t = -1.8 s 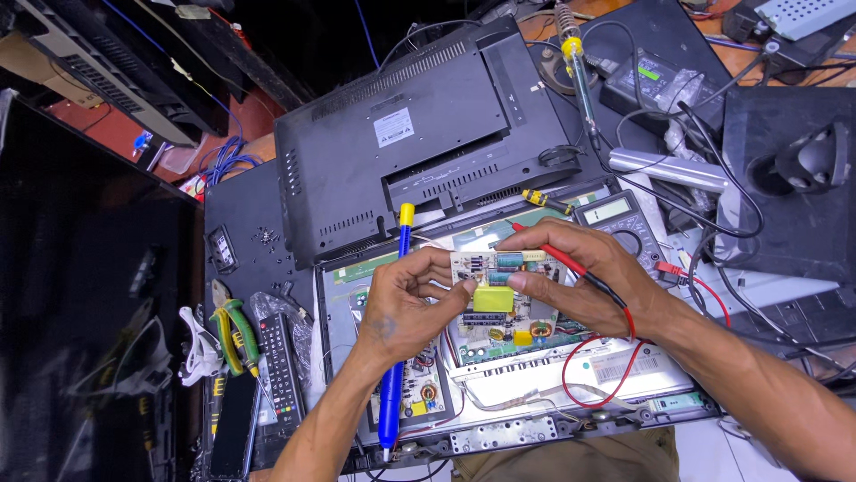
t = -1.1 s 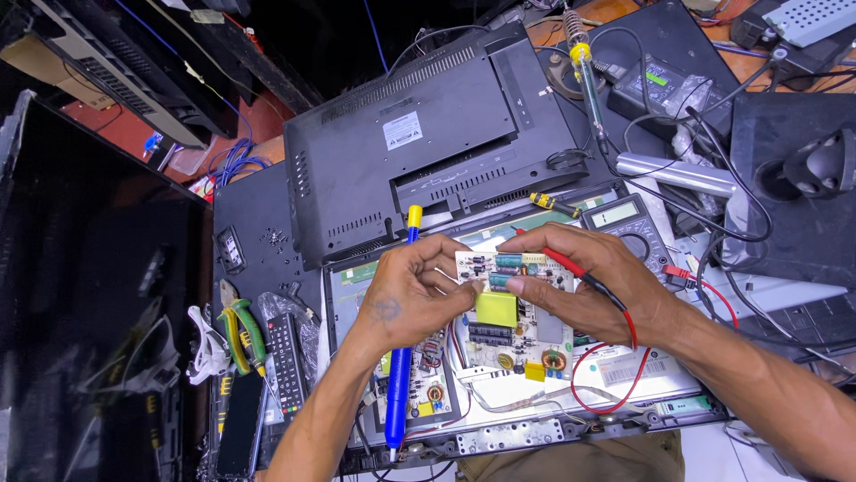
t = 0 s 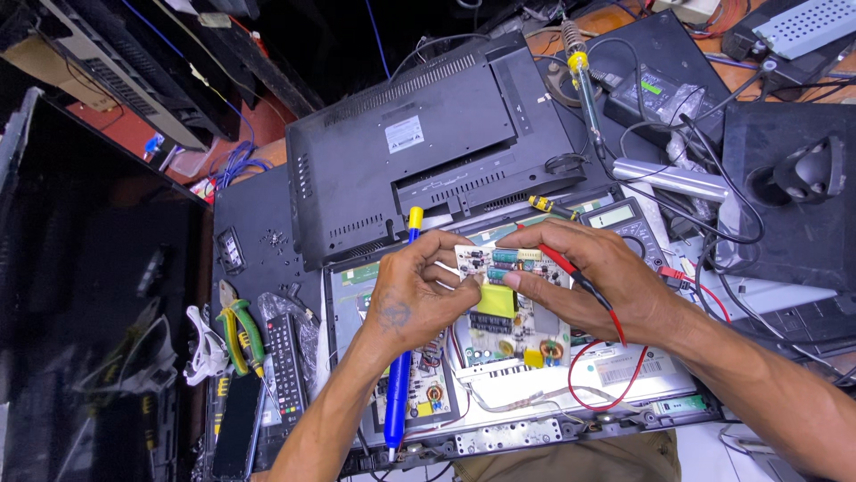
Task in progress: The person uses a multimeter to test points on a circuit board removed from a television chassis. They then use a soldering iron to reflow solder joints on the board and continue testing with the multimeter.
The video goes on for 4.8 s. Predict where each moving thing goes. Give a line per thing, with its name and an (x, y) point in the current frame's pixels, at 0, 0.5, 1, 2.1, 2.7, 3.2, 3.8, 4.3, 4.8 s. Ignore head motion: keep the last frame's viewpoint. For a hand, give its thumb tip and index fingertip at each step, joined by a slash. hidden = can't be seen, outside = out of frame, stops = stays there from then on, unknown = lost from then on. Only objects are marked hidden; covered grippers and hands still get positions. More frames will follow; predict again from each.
green circuit board with yellow transformer: (508, 303) (505, 306) (509, 301) (515, 263) (523, 247) (494, 304) (474, 298) (473, 306) (481, 311)
red multimeter probe: (562, 262) (561, 261) (567, 249) (581, 271) (507, 305) (549, 276) stops
left hand: (477, 281)/(471, 249) (468, 292)/(473, 264) (471, 292)/(474, 260) (460, 262)/(450, 222) (455, 264)/(457, 236) (454, 257)/(458, 235) (450, 285)/(448, 231) (467, 296)/(464, 243) (478, 302)/(475, 252)
right hand: (512, 274)/(493, 240) (513, 281)/(493, 243) (522, 272)/(501, 238) (533, 272)/(522, 240) (496, 329)/(487, 317) (500, 289)/(492, 268) (509, 286)/(499, 279) (504, 288)/(501, 262) (500, 288)/(519, 283)

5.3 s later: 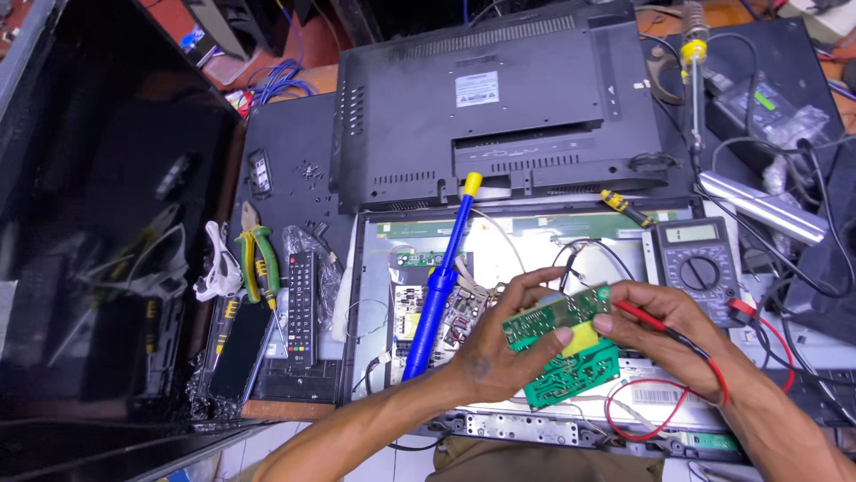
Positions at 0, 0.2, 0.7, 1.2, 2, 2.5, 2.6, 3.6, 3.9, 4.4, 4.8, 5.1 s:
green circuit board with yellow transformer: (566, 347) (564, 346) (605, 272) (636, 257) (525, 292) (530, 311) (535, 310) (559, 305) (552, 294) stops
red multimeter probe: (645, 317) (646, 319) (704, 266) (739, 269) (586, 276) (601, 292) (606, 290) (625, 282) (615, 277) stops
short piece of solder wire: hidden hidden hidden hidden hidden hidden hidden hidden (569, 252) (566, 247) (560, 241) (549, 241)
left hand: (567, 333)/(564, 274) (561, 339)/(556, 271) (489, 271)/(476, 209) (504, 305)/(520, 298) (366, 349)/(390, 320) (368, 317)/(368, 317) (368, 310)/(370, 310) (568, 266)/(553, 272) (564, 275)/(549, 278) (563, 273)/(547, 277) (552, 250)/(541, 263) (551, 252)/(536, 265)
right hand: (595, 322)/(593, 327) (600, 330)/(611, 340) (649, 265)/(652, 257) (686, 251)/(698, 249) (560, 273)/(566, 269) (557, 291)/(560, 294) (561, 291)/(565, 296) (582, 274)/(569, 276) (564, 276)/(590, 289) (569, 273)/(584, 284) (569, 280)/(573, 277) (565, 276)/(573, 279)

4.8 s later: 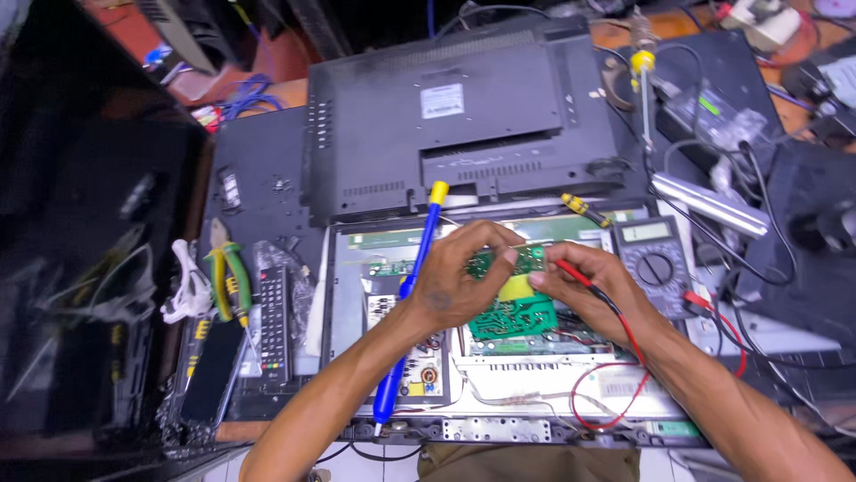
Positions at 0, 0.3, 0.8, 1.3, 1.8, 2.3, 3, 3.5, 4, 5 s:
green circuit board with yellow transformer: (514, 295) (516, 293) (517, 292) (519, 291) (517, 296) (516, 305) (530, 310) (521, 287) stops
red multimeter probe: (575, 273) (576, 274) (571, 271) (570, 269) (571, 270) (616, 271) (604, 292) (622, 251) (592, 236) (592, 236)
soldering iron with yellow collar: (645, 78) (645, 78) (645, 78) (645, 78) (645, 78) (645, 78) (645, 78) (645, 78) (646, 76) (620, 187)
short piece of solder wire: (520, 245) (510, 245) (513, 241) (514, 245) (523, 250) (537, 254) (533, 268) hidden hidden hidden
left hand: (513, 254)/(503, 266) (513, 256)/(500, 268) (512, 254)/(499, 268) (511, 257)/(498, 271) (512, 267)/(496, 276) (502, 296)/(496, 296) (533, 293)/(518, 292) (504, 252)/(488, 273) (508, 253)/(493, 272) (506, 256)/(499, 264)
right hand: (534, 282)/(538, 279) (529, 278)/(536, 281) (527, 280)/(538, 278) (526, 276)/(545, 276) (526, 281)/(533, 278) (571, 276)/(569, 243) (553, 284)/(539, 277) (619, 236)/(592, 200) (606, 161)/(629, 136) (641, 325)/(632, 275)

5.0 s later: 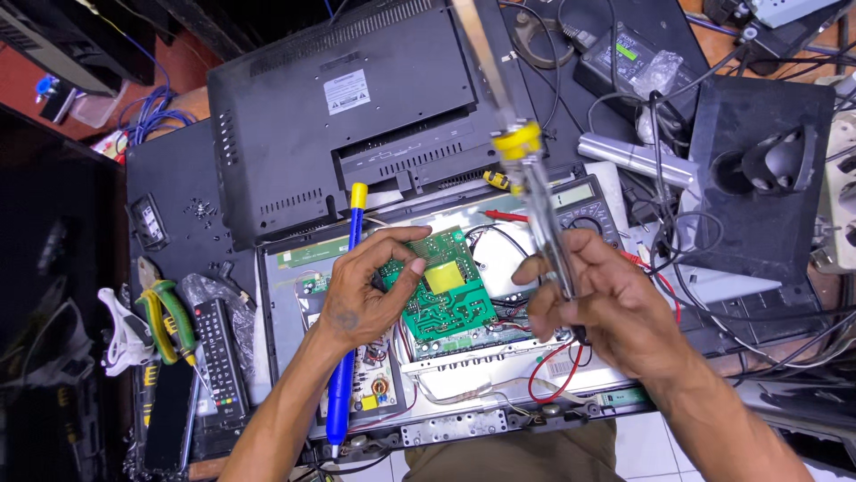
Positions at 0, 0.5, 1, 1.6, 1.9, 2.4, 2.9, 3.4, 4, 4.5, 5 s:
soldering iron with yellow collar: (526, 167) (555, 199) (590, 250) (576, 255) stops
left hand: (419, 262)/(416, 270) (406, 270)/(393, 282) (406, 268)/(396, 282) (408, 270)/(397, 283) (408, 271)/(398, 284) (411, 272)/(400, 284) stops
right hand: (560, 314)/(547, 262) (610, 250)/(611, 209) (629, 267)/(635, 236) (615, 266)/(624, 243) stops

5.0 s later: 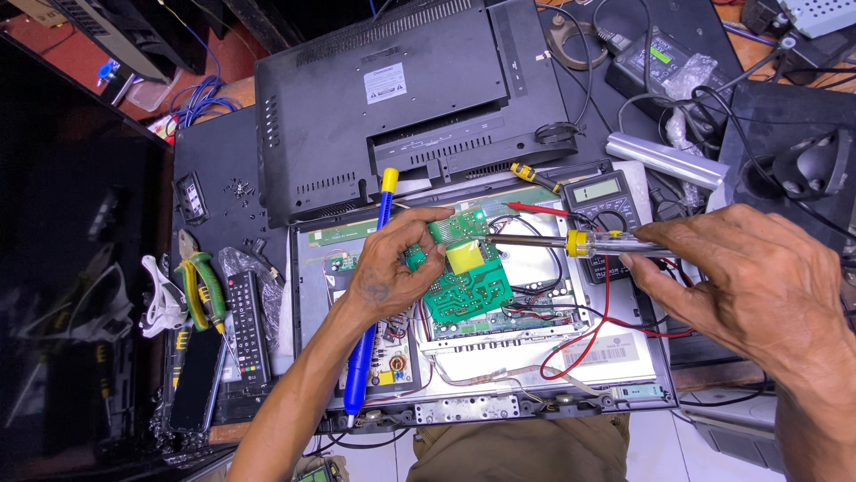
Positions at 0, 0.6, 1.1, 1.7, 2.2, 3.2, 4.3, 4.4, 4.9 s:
left hand: (437, 252)/(430, 261) (439, 254)/(432, 261) (443, 249)/(435, 260) (446, 249)/(438, 258) (447, 248)/(439, 258) (449, 245)/(441, 253) (453, 242)/(442, 253) stops

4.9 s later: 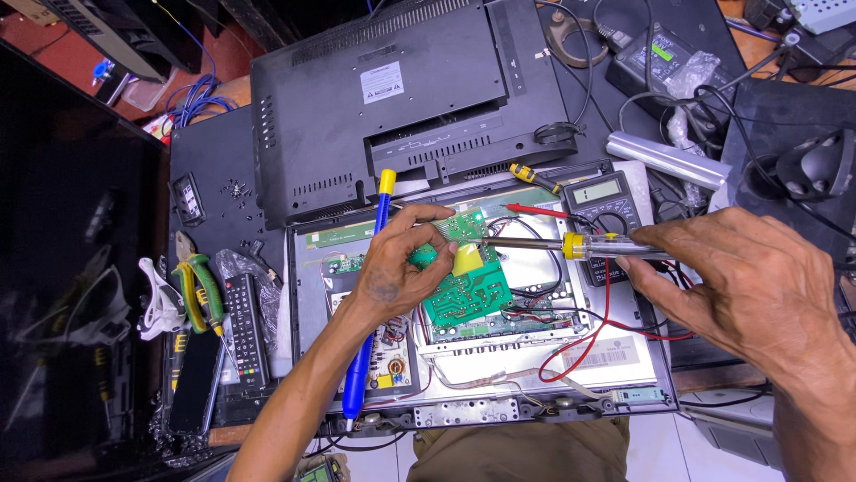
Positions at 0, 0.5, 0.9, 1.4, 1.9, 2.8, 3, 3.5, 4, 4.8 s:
soldering iron with yellow collar: (594, 246) (595, 245) (597, 246) (613, 236) (606, 247) (594, 251) (594, 251) (587, 249) stops
left hand: (453, 246)/(445, 256) (455, 246)/(448, 254) (451, 242)/(444, 251) (440, 214)/(444, 220) (452, 259)/(459, 227) (454, 255)/(458, 243) (455, 256)/(447, 219) (455, 258)/(455, 239) (454, 258)/(449, 219) (452, 257)/(451, 219)
right hand: (633, 256)/(641, 232) (631, 256)/(642, 231) (631, 255)/(643, 231) (652, 245)/(663, 229) (643, 260)/(657, 237) (633, 257)/(640, 235) (633, 260)/(640, 235) (627, 258)/(632, 232) stops

